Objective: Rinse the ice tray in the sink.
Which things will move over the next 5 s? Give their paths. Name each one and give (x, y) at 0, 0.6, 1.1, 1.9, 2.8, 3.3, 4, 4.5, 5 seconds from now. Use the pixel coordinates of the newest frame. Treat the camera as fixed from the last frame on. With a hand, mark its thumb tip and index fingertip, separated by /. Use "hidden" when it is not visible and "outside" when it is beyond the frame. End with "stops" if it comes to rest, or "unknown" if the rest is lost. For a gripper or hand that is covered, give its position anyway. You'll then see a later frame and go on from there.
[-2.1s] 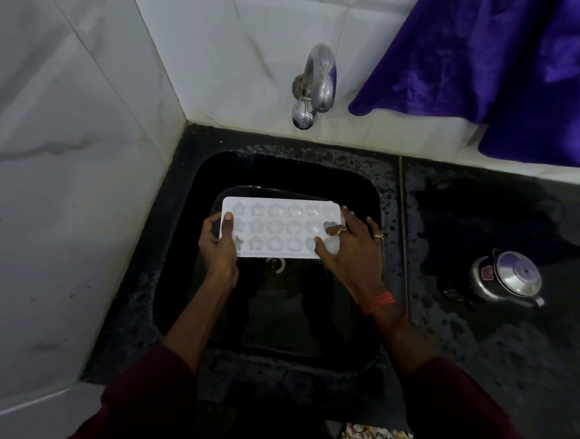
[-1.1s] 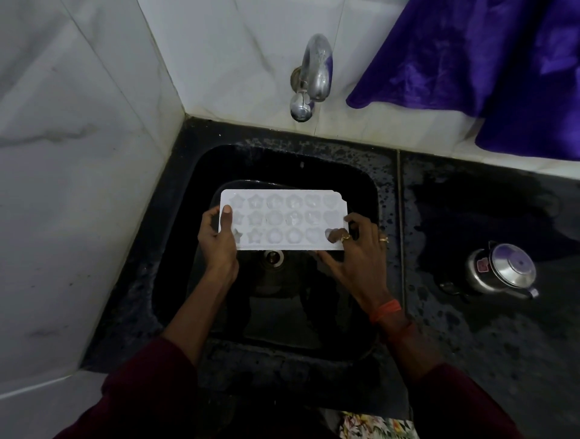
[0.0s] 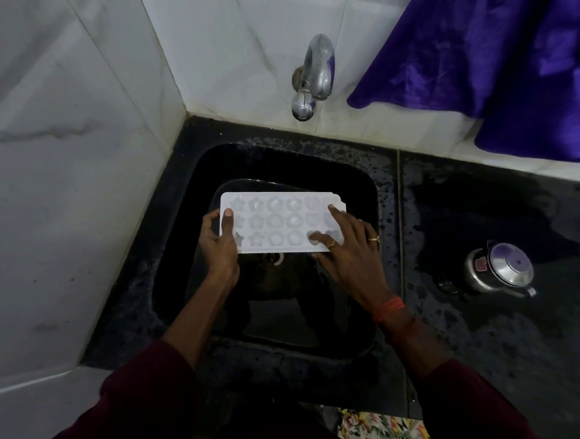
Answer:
white ice tray: (284, 222) (288, 226) (289, 225) (292, 232) (293, 232) (296, 235) (295, 227) (298, 231) (295, 226)
left hand: (227, 211)/(227, 213) (233, 213)/(232, 214) (234, 212)/(232, 212) (238, 216)/(237, 217) (241, 215)/(240, 218) (244, 218)/(243, 220) (241, 212)/(241, 215) (245, 214)/(248, 222) (241, 214)/(244, 219)
right hand: (318, 250)/(319, 234) (309, 255)/(321, 227) (308, 255)/(320, 224) (304, 268)/(323, 214) (305, 269)/(324, 214) (295, 276)/(316, 221) (294, 258)/(308, 225) (295, 261)/(313, 234) (302, 251)/(312, 230)

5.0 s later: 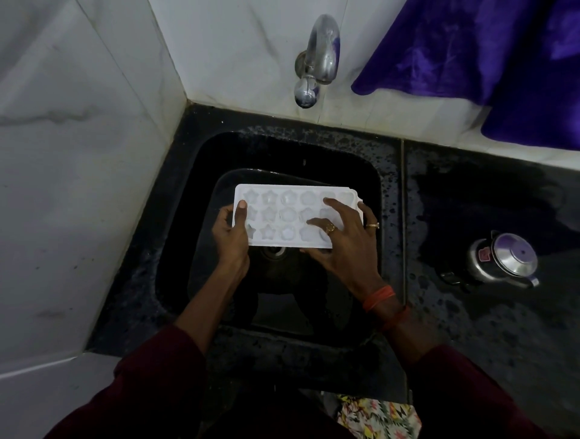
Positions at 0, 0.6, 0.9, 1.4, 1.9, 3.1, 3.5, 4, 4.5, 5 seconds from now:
white ice tray: (297, 215) (303, 216) (301, 218) (300, 221) (302, 224) (309, 229) (310, 225) (305, 231) stops
left hand: (243, 203)/(246, 208) (249, 202)/(252, 208) (247, 204)/(250, 211) (248, 206)/(249, 213) (251, 209)/(253, 216) (256, 211)/(258, 219) (258, 208)/(259, 216) (253, 215)/(255, 222) (253, 212)/(255, 220) (253, 208)/(255, 217)
right hand: (304, 240)/(315, 219) (309, 241)/(320, 233) (307, 245)/(313, 233) (320, 240)/(313, 239) (295, 242)/(307, 218) (293, 227)/(304, 211) (295, 229)/(309, 205) (284, 240)/(298, 231) (285, 242)/(296, 225) (294, 236)/(298, 227)

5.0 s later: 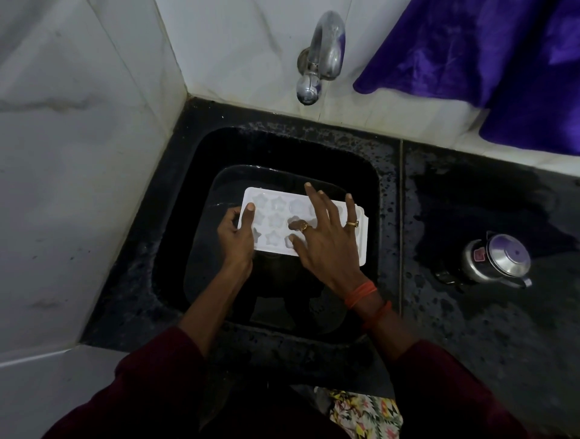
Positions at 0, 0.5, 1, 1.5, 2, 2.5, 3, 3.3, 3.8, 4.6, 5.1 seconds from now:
right hand: (292, 232)/(297, 223) (300, 228)/(307, 224) (305, 236)/(302, 229) (302, 233)/(312, 231) (297, 250)/(302, 243) (294, 246)/(304, 235) (294, 243)/(298, 227) (282, 254)/(282, 235) (284, 249)/(283, 240) (273, 259)/(284, 225) (276, 260)/(286, 228)

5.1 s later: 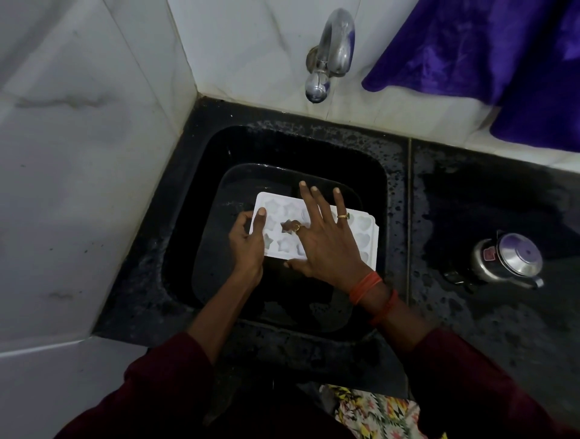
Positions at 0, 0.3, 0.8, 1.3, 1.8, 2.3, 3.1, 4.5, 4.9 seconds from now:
white ice tray: (314, 230) (318, 233) (321, 236) (326, 233) (327, 235) (329, 237) (326, 233) (325, 227) (326, 225)
left hand: (263, 210)/(266, 220) (262, 213)/(270, 221) (262, 216)/(273, 222) (263, 213)/(275, 217) (264, 216)/(276, 219) (266, 217)/(278, 220) (264, 213)/(276, 217) (264, 209)/(276, 215) (265, 208)/(278, 212)
right hand: (284, 256)/(294, 225) (276, 257)/(296, 217) (278, 234)/(298, 214) (278, 228)/(297, 210) (276, 229)/(285, 208) (271, 224)/(285, 210) (270, 222)/(281, 205) (283, 224)/(285, 218) (283, 227)/(283, 216)

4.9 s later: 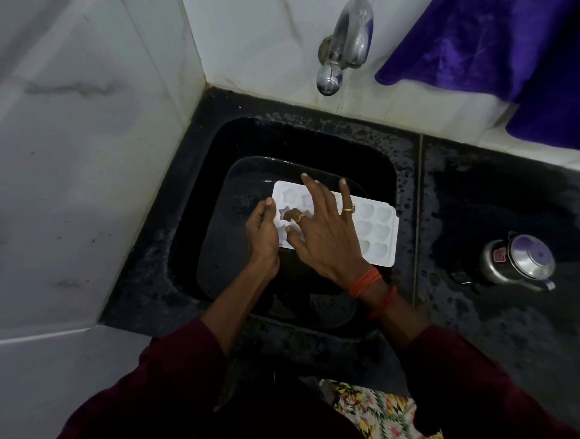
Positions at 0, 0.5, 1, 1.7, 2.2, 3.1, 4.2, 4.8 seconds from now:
white ice tray: (333, 221) (329, 218) (331, 214) (329, 208) (331, 207) (324, 209) (318, 209) (310, 208)
left hand: (273, 202)/(285, 207) (269, 201)/(281, 203) (268, 201)/(279, 202) (268, 194)/(281, 195) (266, 196)/(278, 197) (258, 200)/(272, 201) (250, 199)/(265, 199) (245, 196)/(259, 196)
right hand: (290, 222)/(291, 211) (286, 244)/(285, 229) (285, 235)/(288, 225) (279, 235)/(281, 201) (283, 246)/(280, 210) (307, 214)/(321, 183) (299, 240)/(306, 204) (358, 200)/(363, 192)

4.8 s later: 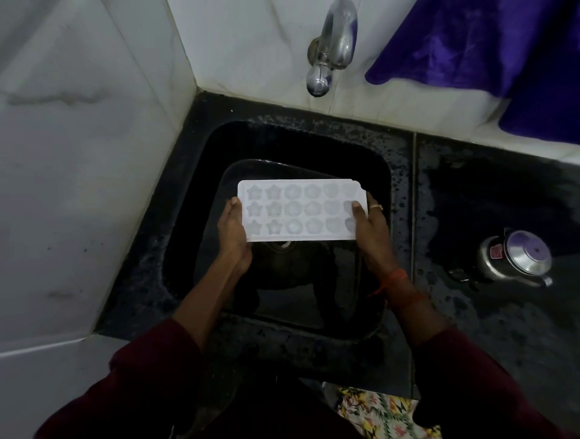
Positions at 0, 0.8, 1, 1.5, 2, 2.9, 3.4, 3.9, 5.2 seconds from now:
white ice tray: (304, 210) (323, 198) (313, 193) (303, 189) (308, 184) (293, 185) (295, 187) (297, 184) (332, 184)
left hand: (238, 200)/(252, 200) (282, 213)/(293, 214) (282, 205)/(295, 207) (277, 193)/(291, 195) (258, 182)/(269, 190) (244, 174)/(252, 181) (246, 176)/(254, 184) (251, 174)/(258, 182) (290, 156)/(298, 162)
right hand: (351, 201)/(357, 193) (351, 184)/(362, 159) (335, 192)/(343, 159) (322, 202)/(317, 173) (356, 160)/(355, 153) (315, 73)/(317, 88) (313, 75)/(318, 89) (303, 127)/(299, 128) (382, 189)/(385, 181)

